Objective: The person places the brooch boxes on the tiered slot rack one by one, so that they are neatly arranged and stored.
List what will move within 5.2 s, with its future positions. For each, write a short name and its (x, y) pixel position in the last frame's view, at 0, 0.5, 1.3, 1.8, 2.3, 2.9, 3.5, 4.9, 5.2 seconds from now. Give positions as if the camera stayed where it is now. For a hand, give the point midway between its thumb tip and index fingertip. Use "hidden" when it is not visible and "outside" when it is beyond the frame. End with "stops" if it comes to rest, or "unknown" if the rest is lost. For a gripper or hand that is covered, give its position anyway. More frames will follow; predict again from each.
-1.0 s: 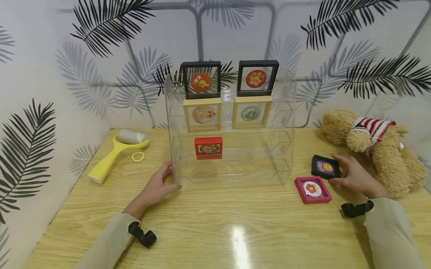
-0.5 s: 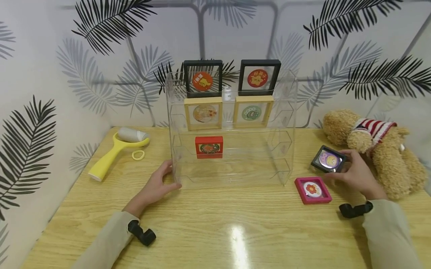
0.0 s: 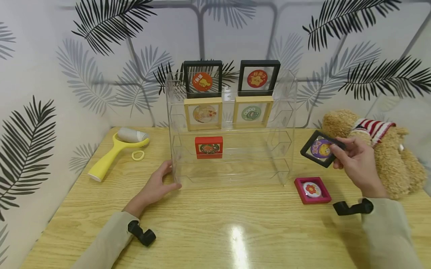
small black brooch box with purple badge: (323, 149) (290, 141) (251, 143) (246, 146) stops
pink brooch box with flower badge: (312, 190) (312, 190) (312, 190) (312, 190) (312, 190) (312, 190) (312, 190) (289, 181) (254, 175)
right hand: (325, 143) (299, 136) (256, 138) (253, 139) (274, 137) (307, 160) (312, 185) (292, 176) (262, 168)

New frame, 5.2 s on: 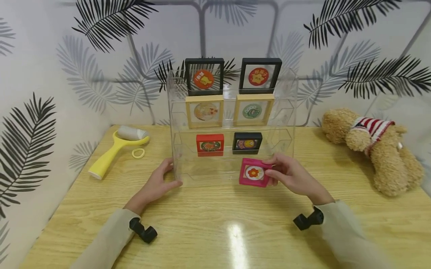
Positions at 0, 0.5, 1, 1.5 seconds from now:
pink brooch box with flower badge: (255, 173) (221, 173) (216, 172) (216, 172)
right hand: (262, 165) (230, 168) (226, 168) (252, 162)

